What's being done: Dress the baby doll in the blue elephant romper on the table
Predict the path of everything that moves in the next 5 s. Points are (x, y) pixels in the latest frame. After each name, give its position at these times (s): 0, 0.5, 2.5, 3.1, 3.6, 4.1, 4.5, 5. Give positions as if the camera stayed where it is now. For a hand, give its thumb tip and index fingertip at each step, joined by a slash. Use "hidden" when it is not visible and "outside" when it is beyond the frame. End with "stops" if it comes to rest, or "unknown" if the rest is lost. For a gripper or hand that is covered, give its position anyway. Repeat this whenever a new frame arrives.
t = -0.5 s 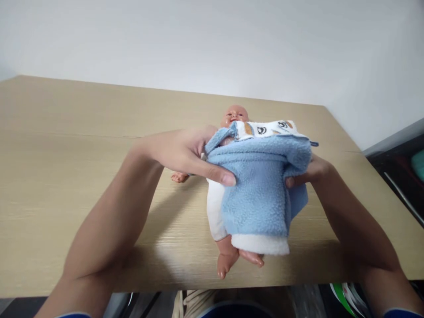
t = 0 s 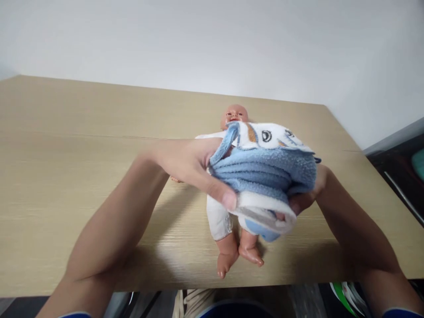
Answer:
blue elephant romper: (264, 175) (267, 174) (240, 232) (234, 232) (234, 240) (235, 242) (234, 238) (233, 226)
left hand: (240, 210)/(237, 200) (255, 178)/(247, 155) (223, 243)/(222, 228) (220, 248)/(217, 239) (221, 260)/(221, 243) (224, 261)/(221, 245) (223, 255)/(222, 240) (215, 241)/(203, 218)

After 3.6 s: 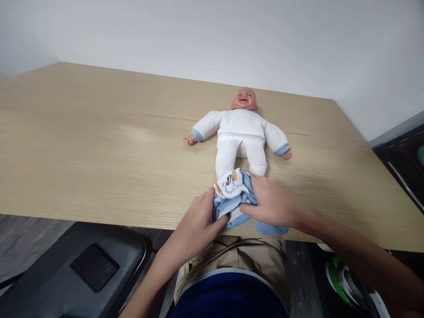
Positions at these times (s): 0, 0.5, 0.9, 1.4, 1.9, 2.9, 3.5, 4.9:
blue elephant romper: (237, 200) (237, 201) (237, 197) (238, 186) (241, 172) (247, 168) (251, 165) (262, 173)
left hand: (225, 213)/(225, 203) (227, 214)/(225, 204) (227, 208)/(227, 200) (221, 195)/(211, 178) (221, 172)/(223, 166) (220, 152)/(221, 137) (269, 149)/(276, 136) (260, 177)/(260, 173)
right hand: (241, 202)/(239, 193) (243, 204)/(240, 196) (239, 200)/(235, 191) (240, 195)/(235, 180) (242, 179)/(241, 170) (269, 170)/(261, 159) (271, 176)/(262, 157) (288, 185)/(272, 184)

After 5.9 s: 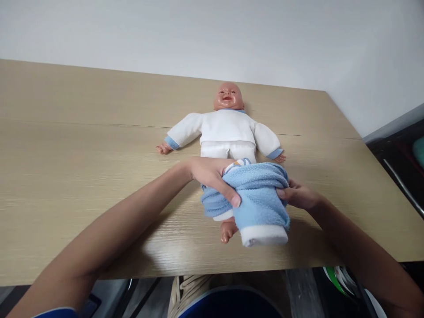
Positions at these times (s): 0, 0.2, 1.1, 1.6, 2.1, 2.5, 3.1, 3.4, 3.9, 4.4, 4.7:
blue elephant romper: (250, 196) (251, 195) (256, 206) (252, 216) (253, 219) (254, 218) (252, 201) (247, 197) (233, 185) (231, 190) (228, 185)
left hand: (238, 217)/(245, 202) (251, 196)/(250, 196) (254, 203)/(251, 200) (242, 213)/(250, 189) (236, 214)/(250, 187) (242, 219)/(254, 188) (241, 209)/(249, 191) (242, 208)/(241, 193) (210, 175)/(204, 172) (204, 179)/(212, 171) (199, 168)/(209, 162)
right hand: (274, 202)/(258, 193) (294, 239)/(246, 201) (253, 220)/(255, 203) (255, 226)/(254, 212) (256, 233)/(255, 218) (258, 228)/(256, 216) (265, 212)/(273, 193) (264, 210)/(265, 196) (260, 169)/(262, 169) (254, 169)/(255, 170) (257, 167)/(261, 169)

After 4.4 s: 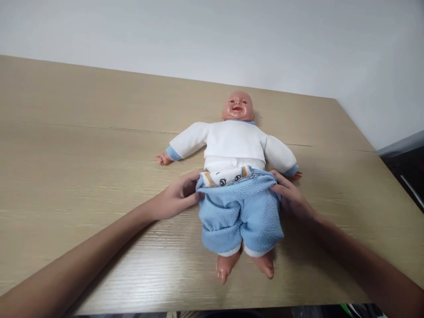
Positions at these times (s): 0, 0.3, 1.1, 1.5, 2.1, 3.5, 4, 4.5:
blue elephant romper: (240, 207) (237, 202) (231, 187) (230, 192) (230, 187) (231, 182) stops
left hand: (211, 195)/(219, 183) (207, 183)/(217, 175) (209, 152)/(205, 156) (207, 160)/(202, 161) (201, 154)/(198, 153) unknown
right hand: (266, 184)/(265, 184) (270, 183)/(273, 184) (255, 154)/(249, 157) (261, 168)/(262, 168) (264, 163)/(264, 165) (258, 177)/(256, 168) (263, 162)/(256, 162) (262, 164)/(255, 161)

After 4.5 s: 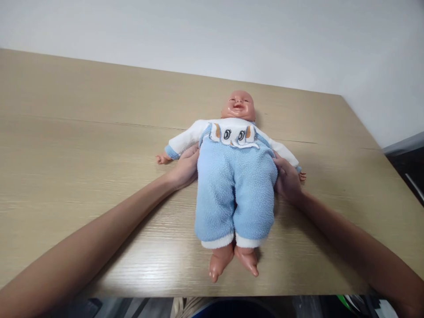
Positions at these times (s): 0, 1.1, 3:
left hand: (211, 144)/(212, 151) (210, 144)/(203, 149) (192, 140)/(194, 141)
right hand: (266, 159)/(260, 156) (265, 156)/(270, 160) (193, 125)/(185, 112)

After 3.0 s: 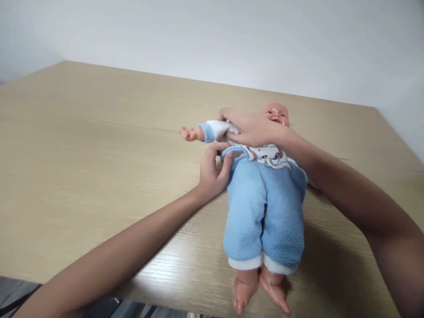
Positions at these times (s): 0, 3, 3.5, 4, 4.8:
right hand: (227, 135)/(223, 123) (269, 155)/(273, 141) (280, 145)/(288, 140) (275, 147)/(286, 140) (273, 154)/(281, 149)

